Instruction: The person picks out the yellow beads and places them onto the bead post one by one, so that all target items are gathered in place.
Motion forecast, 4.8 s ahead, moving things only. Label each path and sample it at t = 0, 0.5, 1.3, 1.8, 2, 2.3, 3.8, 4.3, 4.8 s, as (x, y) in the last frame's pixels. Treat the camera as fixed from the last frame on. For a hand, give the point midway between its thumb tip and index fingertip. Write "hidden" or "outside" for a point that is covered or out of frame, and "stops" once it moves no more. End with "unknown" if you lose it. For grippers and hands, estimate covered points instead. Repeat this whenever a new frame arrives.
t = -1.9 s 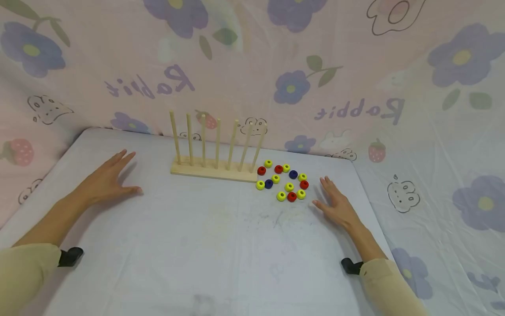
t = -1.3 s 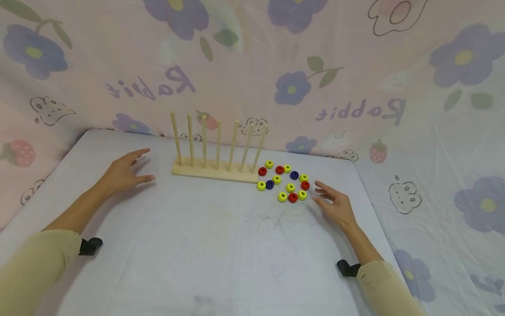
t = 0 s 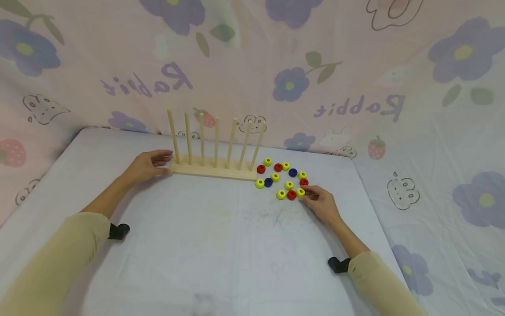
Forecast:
yellow bead: (301, 192) (301, 192) (306, 182) (300, 163) (297, 156) (294, 150) (254, 115) (234, 110) (213, 106)
right hand: (303, 193) (304, 193) (309, 183) (303, 164) (299, 157) (296, 150) (255, 114) (236, 109) (214, 106)

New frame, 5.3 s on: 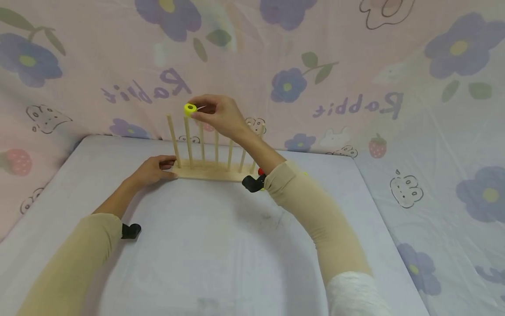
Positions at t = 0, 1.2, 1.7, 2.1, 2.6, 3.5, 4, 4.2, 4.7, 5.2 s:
yellow bead: (190, 110) (167, 112) (169, 118) (180, 165) stops
right hand: (190, 109) (168, 113) (169, 118) (170, 111) (194, 101) (256, 108) (278, 123) (285, 129) (298, 142) (307, 156)

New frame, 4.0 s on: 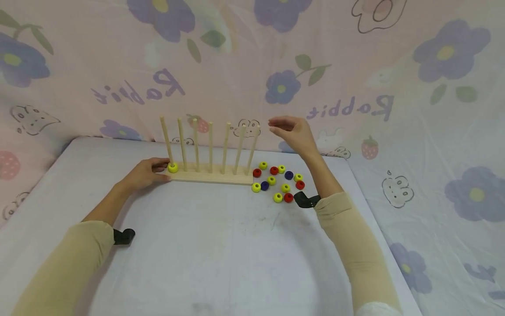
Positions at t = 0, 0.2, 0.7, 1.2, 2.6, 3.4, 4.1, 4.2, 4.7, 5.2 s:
yellow bead: (298, 177) (298, 177) (298, 177) (298, 177) (298, 177) (298, 170) (297, 158) (296, 156) (286, 142) (278, 130)
right hand: (273, 125) (279, 130) (292, 144) (301, 157) (299, 176) (299, 169) (299, 157) (298, 155) (287, 142) (279, 130)

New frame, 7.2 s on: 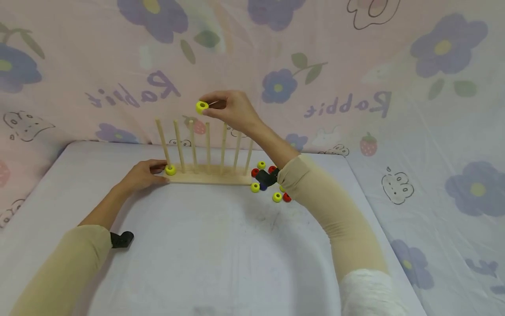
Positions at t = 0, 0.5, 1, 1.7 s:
yellow bead: hidden (182, 108) (162, 109) (156, 117)

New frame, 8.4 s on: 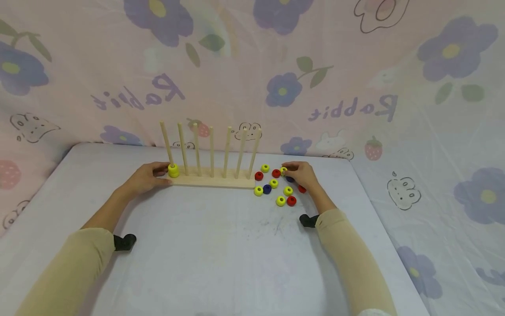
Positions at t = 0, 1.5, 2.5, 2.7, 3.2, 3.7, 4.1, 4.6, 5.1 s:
yellow bead: (283, 170) (285, 153) (280, 130) (275, 126) (261, 118) (244, 112) (227, 110) (210, 111) (188, 113)
right hand: (285, 169) (286, 152) (281, 129) (277, 125) (262, 117) (244, 111) (227, 109) (209, 111) (187, 112)

